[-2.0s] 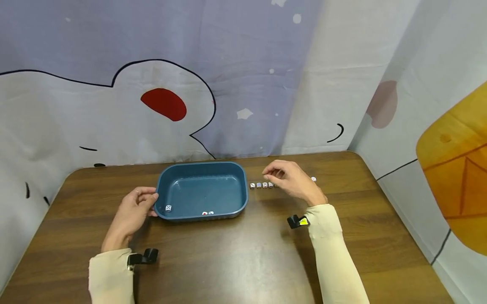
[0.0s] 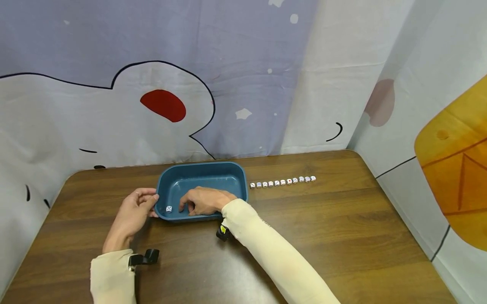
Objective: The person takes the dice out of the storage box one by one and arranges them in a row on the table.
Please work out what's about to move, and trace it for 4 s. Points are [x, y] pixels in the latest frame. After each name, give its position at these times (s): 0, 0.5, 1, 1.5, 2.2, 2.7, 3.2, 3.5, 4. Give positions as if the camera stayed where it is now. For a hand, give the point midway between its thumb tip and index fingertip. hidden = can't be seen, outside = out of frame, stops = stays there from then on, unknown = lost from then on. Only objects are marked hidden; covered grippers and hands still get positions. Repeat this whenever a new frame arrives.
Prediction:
small white die: [169, 209] [166, 207] [170, 207] [178, 213] [190, 214] [210, 213] [222, 210] [223, 207] [228, 204]

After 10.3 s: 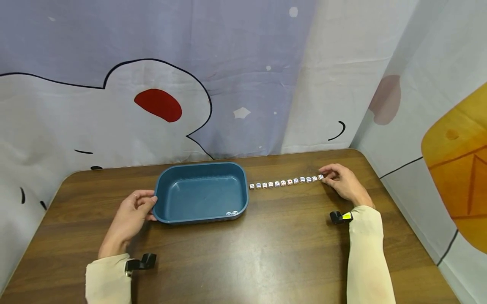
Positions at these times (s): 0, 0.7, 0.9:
right hand: [317, 175] [305, 168] [288, 168]

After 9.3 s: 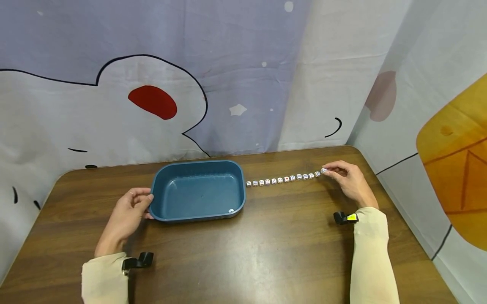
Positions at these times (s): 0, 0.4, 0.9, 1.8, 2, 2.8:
right hand: [320, 170] [322, 170] [320, 171] [322, 170] [322, 170] [289, 167]

